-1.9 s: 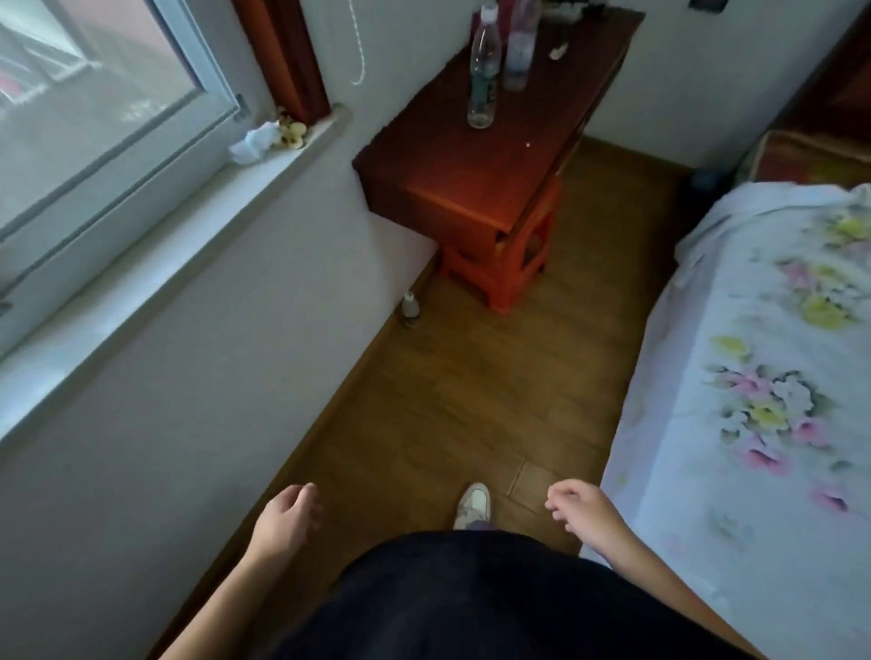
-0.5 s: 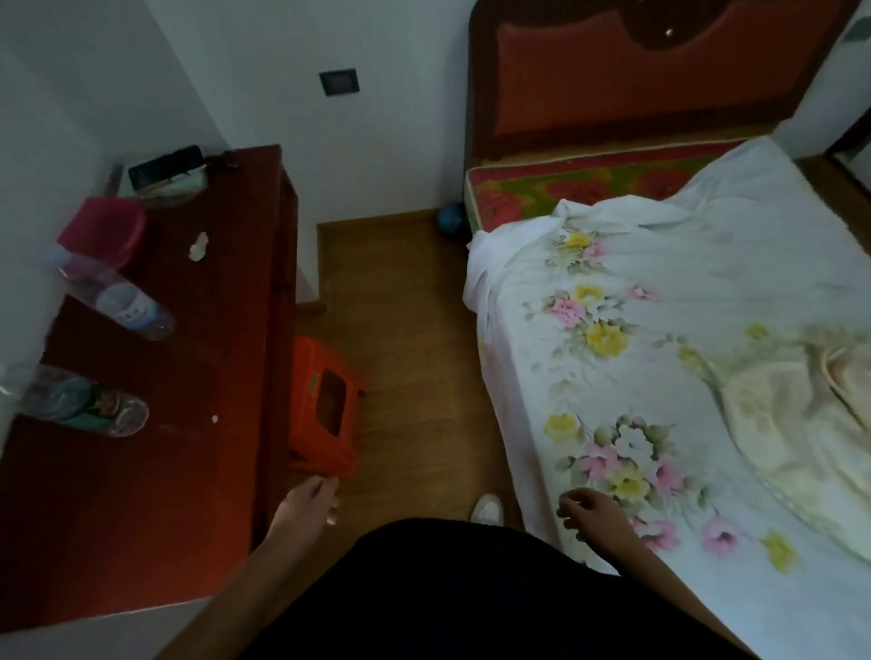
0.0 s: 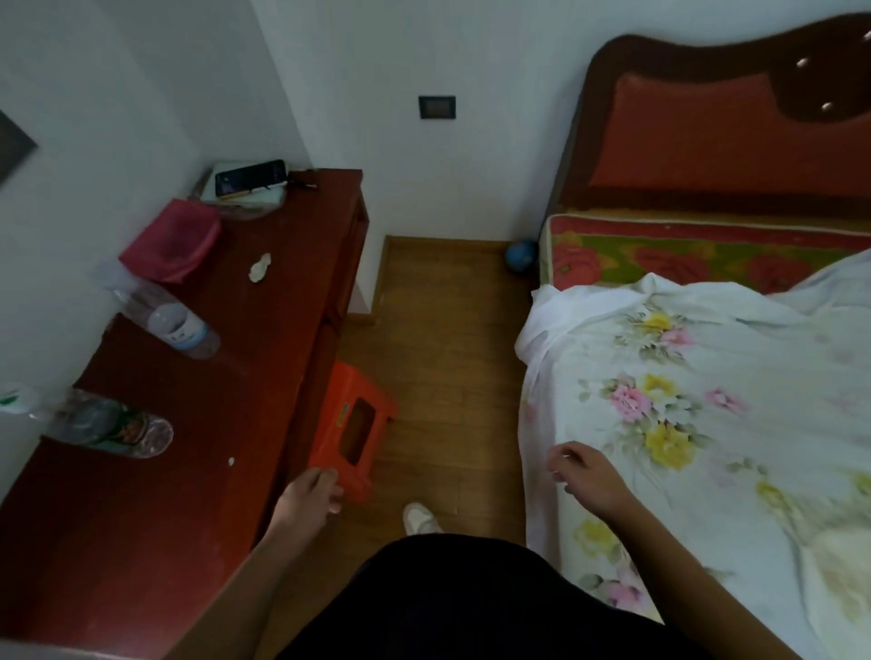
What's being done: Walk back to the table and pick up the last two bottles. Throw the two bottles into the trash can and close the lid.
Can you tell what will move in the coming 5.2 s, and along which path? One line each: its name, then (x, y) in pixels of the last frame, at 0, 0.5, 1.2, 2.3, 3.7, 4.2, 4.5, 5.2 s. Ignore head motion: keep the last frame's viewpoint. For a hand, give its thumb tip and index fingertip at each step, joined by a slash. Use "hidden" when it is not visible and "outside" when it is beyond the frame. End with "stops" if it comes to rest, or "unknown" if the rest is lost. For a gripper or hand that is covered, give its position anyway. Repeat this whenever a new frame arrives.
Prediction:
clear plastic bottle with green label: (95, 422) (95, 422) (95, 422) (167, 579) outside outside outside hidden
clear plastic bottle with blue label: (163, 314) (163, 314) (163, 314) (230, 376) outside outside outside hidden
left hand: (332, 473)/(343, 480) (230, 412)/(242, 409) (113, 413)/(56, 464) (181, 535)/(149, 581) outside outside outside unknown
right hand: (551, 461)/(546, 469) (385, 338)/(384, 339) (168, 321)/(168, 292) (222, 385)/(204, 370) outside outside unknown

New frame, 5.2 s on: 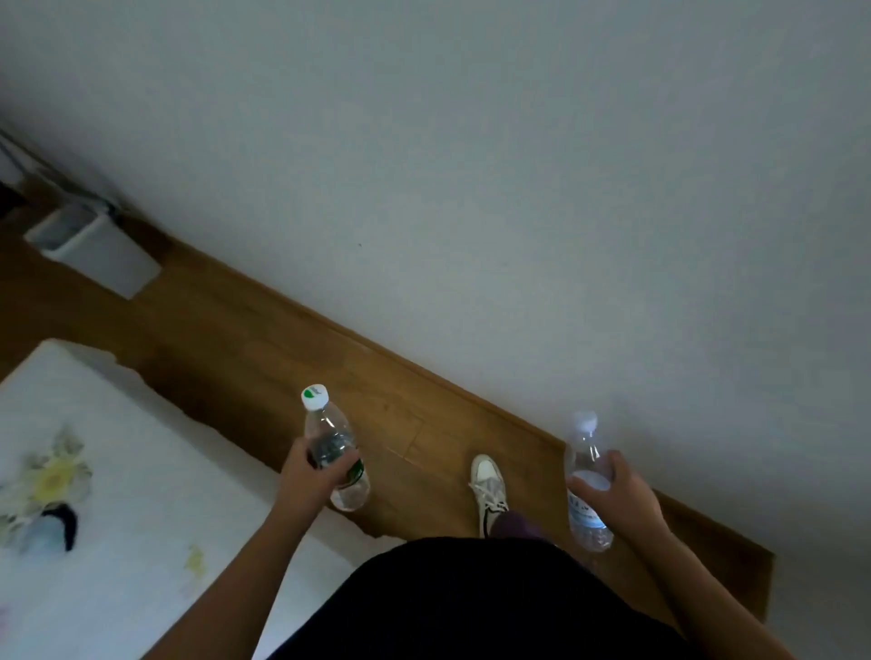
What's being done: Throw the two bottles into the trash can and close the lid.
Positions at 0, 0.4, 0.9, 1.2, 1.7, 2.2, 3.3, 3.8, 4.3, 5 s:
clear plastic bottle with green label: (335, 452) (260, 493) (128, 445) (39, 390) outside outside outside outside outside outside
clear plastic bottle with blue label: (588, 484) (427, 331) (318, 294) (271, 261) (106, 209) (28, 186) outside outside outside (13, 222)
left hand: (357, 459)/(331, 437) (280, 479)/(257, 495) (148, 419)/(138, 451) (46, 365)/(42, 399) outside outside outside outside outside outside
right hand: (568, 480)/(591, 466) (404, 330)/(414, 310) (289, 298)/(301, 280) (235, 261)/(250, 246) (59, 201)/(74, 194) outside outside outside outside outside

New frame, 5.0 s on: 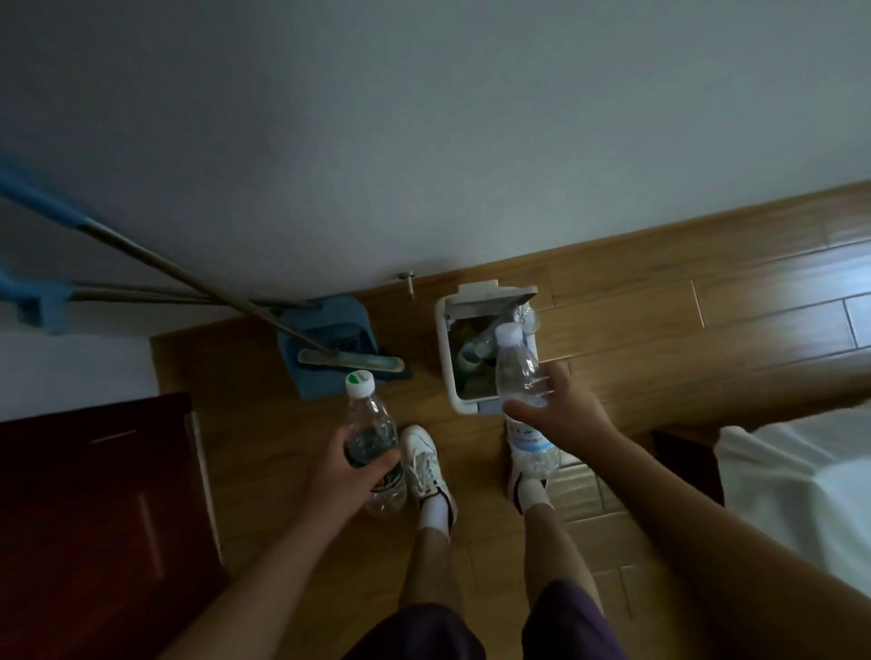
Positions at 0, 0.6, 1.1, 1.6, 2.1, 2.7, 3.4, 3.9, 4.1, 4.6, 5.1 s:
clear plastic bottle with green label: (373, 446) (385, 450) (388, 458) (396, 446) (442, 441) (476, 373) (473, 381) (473, 381) (473, 381) (473, 381) hidden
clear plastic bottle with blue label: (524, 401) (484, 384) (477, 378) (494, 365) (494, 365) (494, 365) (494, 365) (494, 365) (494, 365) hidden hidden
gray trash can lid: (490, 302) (490, 302) (490, 302) (490, 302) (490, 302) (490, 302) (490, 302) (489, 302) (484, 302) (489, 346) (487, 348)
left hand: (399, 451)/(371, 424) (404, 449)/(385, 429) (409, 455)/(389, 434) (418, 442)/(400, 424) (464, 426)/(451, 414) (493, 398)/(477, 355) (453, 405)/(451, 417) (402, 420)/(406, 429) (403, 419)/(407, 425) (421, 479)/(424, 486) (402, 489)/(406, 493)
right hand: (504, 406)/(529, 378) (476, 391)/(493, 377) (477, 404)/(486, 372) (491, 368)/(491, 361) (547, 402)/(549, 396) (560, 406)/(562, 399) (549, 400)/(550, 394) (522, 296)/(518, 278) (503, 300)/(500, 281) (518, 386)/(509, 373) (501, 427)/(498, 384)

